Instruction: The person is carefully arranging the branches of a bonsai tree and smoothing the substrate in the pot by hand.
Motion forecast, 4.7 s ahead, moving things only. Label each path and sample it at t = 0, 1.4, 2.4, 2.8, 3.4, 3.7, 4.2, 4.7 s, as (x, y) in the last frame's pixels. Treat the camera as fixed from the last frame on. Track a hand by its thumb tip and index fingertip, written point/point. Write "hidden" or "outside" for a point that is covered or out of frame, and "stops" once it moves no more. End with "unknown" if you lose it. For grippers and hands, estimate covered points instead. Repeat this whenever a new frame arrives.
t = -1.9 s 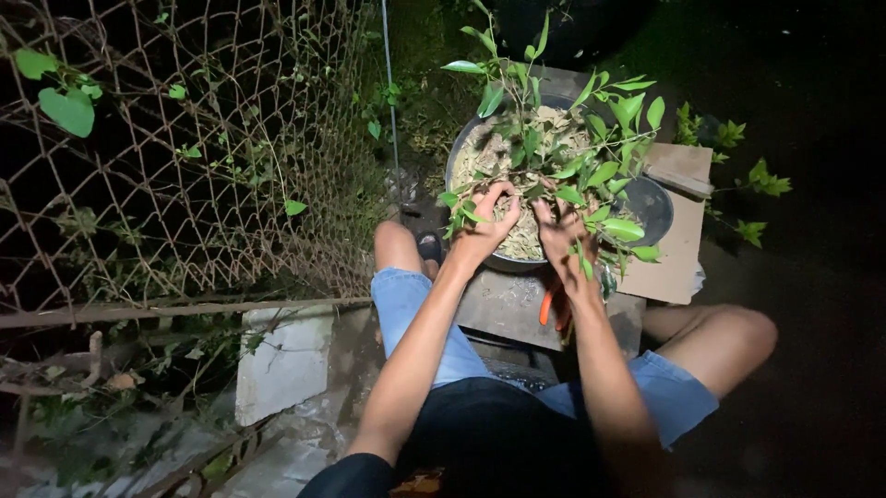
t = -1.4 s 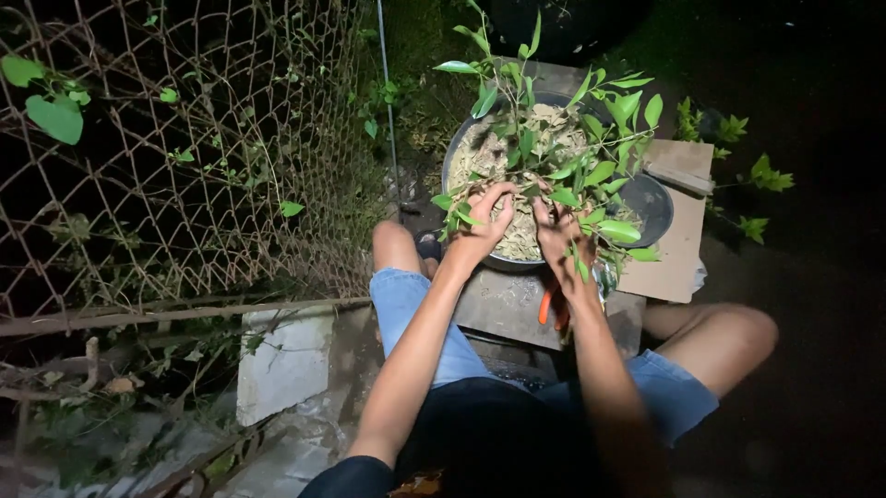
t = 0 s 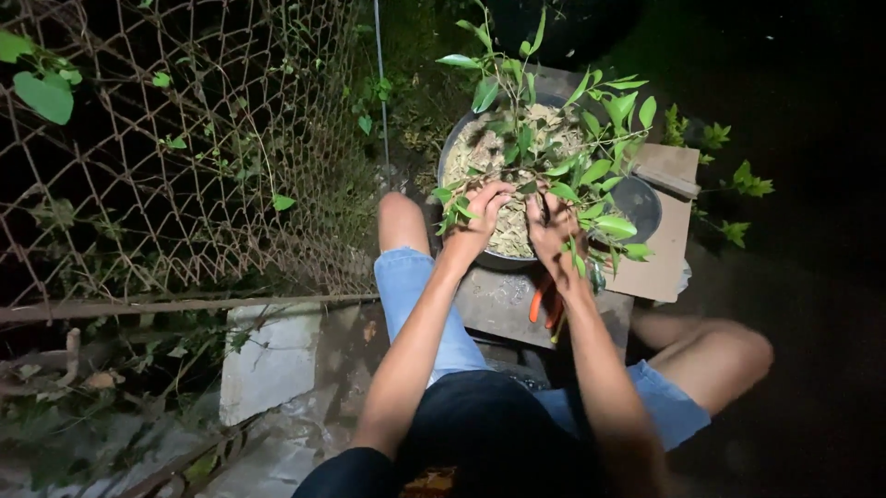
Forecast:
left hand: (512, 198)/(521, 193) (513, 194)/(518, 195) (511, 201)/(522, 187) (512, 206)/(511, 185) (515, 203)/(527, 181) (519, 195)/(528, 181) (520, 193)/(525, 186) (536, 217)/(529, 185)
right hand: (535, 214)/(530, 200) (516, 209)/(536, 190) (521, 208)/(533, 195) (514, 205)/(534, 198) (519, 200)/(538, 193) (525, 210)/(541, 206) (519, 211)/(543, 203) (561, 218)/(573, 203)

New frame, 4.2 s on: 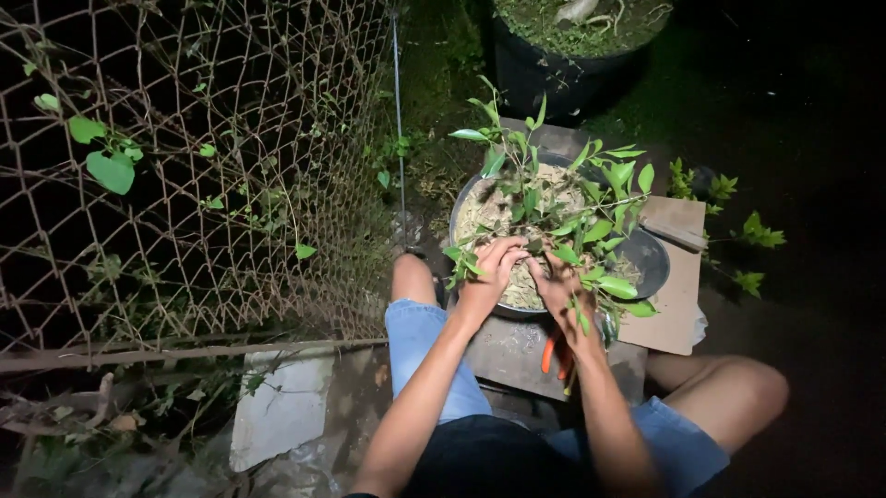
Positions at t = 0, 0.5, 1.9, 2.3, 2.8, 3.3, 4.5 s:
left hand: (522, 252)/(527, 246) (540, 272)/(532, 242) (531, 260)/(530, 247) (530, 258)/(530, 249) (521, 252)/(528, 247) stops
right hand: (523, 266)/(546, 258) (565, 272)/(576, 258) (635, 276)/(631, 281) (661, 265)/(672, 259) (587, 309)/(580, 299) (518, 278)/(536, 250) (494, 303)/(511, 270)

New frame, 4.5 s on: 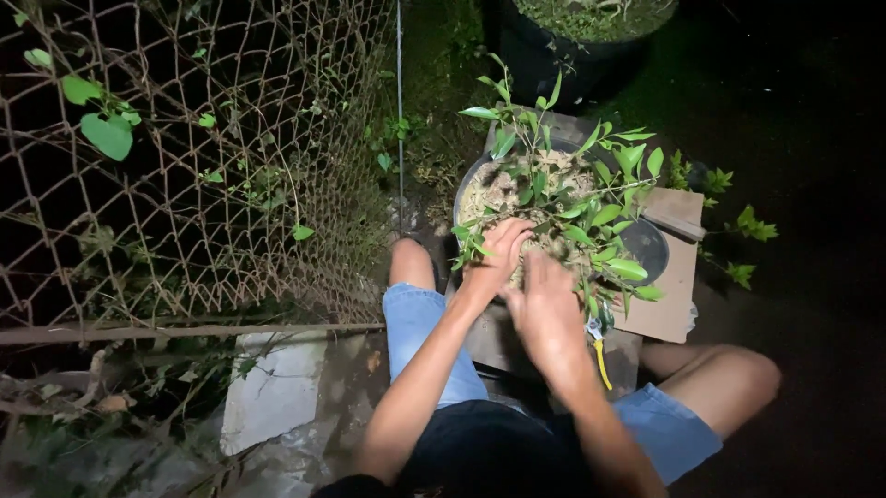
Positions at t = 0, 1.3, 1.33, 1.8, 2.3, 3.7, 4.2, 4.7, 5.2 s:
left hand: (529, 237)/(537, 229) (540, 238)/(541, 231) (539, 237)/(540, 230) (519, 238)/(515, 237) (530, 238)/(535, 229) (525, 265)/(524, 237) (525, 240)/(532, 226) (532, 244)/(532, 230) (521, 250)/(526, 228)
right hand: (503, 286)/(520, 253) (209, 291)/(156, 202) (205, 290)/(151, 202) (395, 203)/(399, 126) (316, 436)/(265, 396) (538, 251)/(555, 244) (531, 251)/(547, 244) (543, 256)/(546, 246) (531, 250)/(544, 237)

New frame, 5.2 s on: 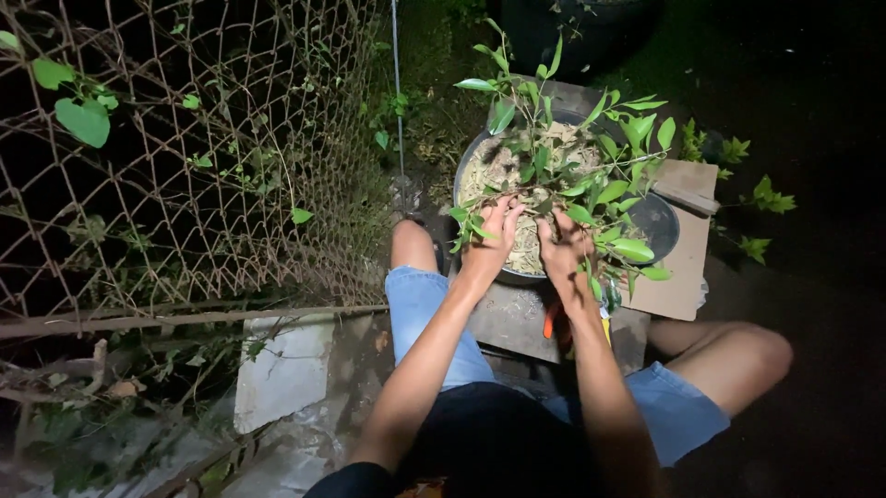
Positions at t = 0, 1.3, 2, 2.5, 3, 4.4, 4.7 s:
left hand: (521, 228)/(526, 205) (527, 224)/(531, 209) (539, 230)/(538, 217) (538, 223)/(539, 216) (537, 229)/(539, 223) (540, 222)/(538, 205) (526, 221)/(534, 208)
right hand: (532, 227)/(546, 214) (587, 240)/(557, 211) (544, 221)/(547, 216) (548, 220)/(548, 224) (588, 264)/(595, 265) (524, 228)/(546, 209) (545, 246)/(557, 206)

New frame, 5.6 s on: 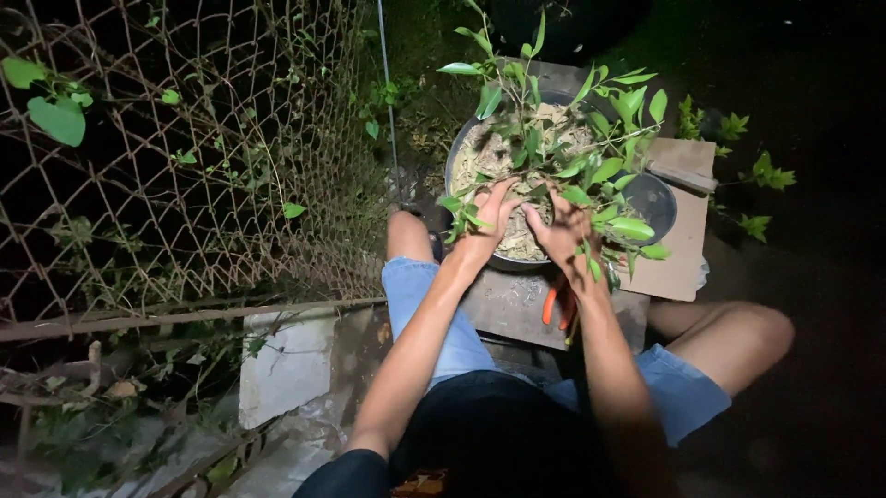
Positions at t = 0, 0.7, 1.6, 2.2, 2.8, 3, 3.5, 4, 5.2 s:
left hand: (522, 208)/(523, 185) (518, 207)/(503, 194) (532, 209)/(530, 193) (517, 202)/(514, 186) (536, 217)/(522, 186) (529, 205)/(521, 188) (535, 213)/(518, 188) (525, 208)/(522, 185) (525, 207)/(528, 201)
right hand: (513, 208)/(542, 192) (524, 218)/(537, 196) (535, 204)/(540, 196) (528, 209)/(543, 194) (535, 212)/(540, 209) (531, 207)/(534, 203) (542, 205)/(543, 202) (538, 211)/(535, 202) (610, 245)/(600, 222)

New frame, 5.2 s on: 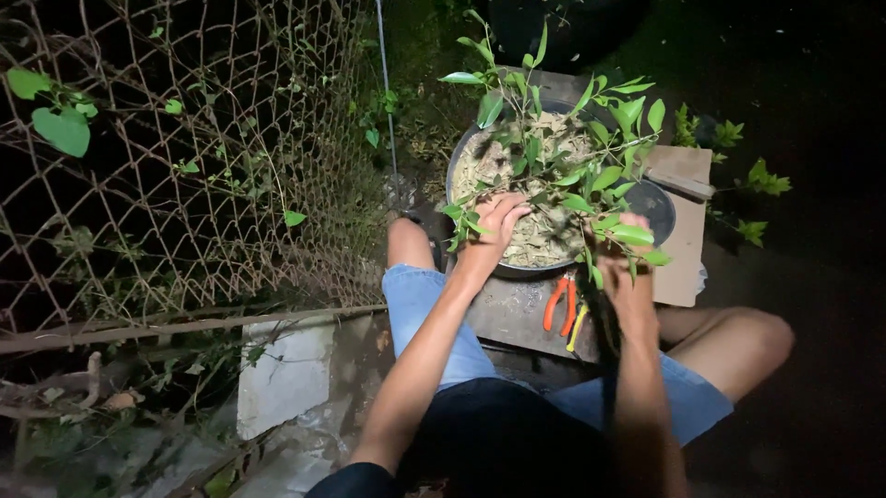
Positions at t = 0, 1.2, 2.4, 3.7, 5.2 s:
left hand: (526, 214)/(529, 207) (492, 227)/(486, 203) (503, 121)/(523, 120) (523, 226)/(519, 196) (513, 212)/(524, 201)
right hand: (611, 251)/(601, 229) (512, 236)/(513, 199) (537, 206)/(537, 200) (522, 214)/(527, 203) (531, 209)/(545, 204)

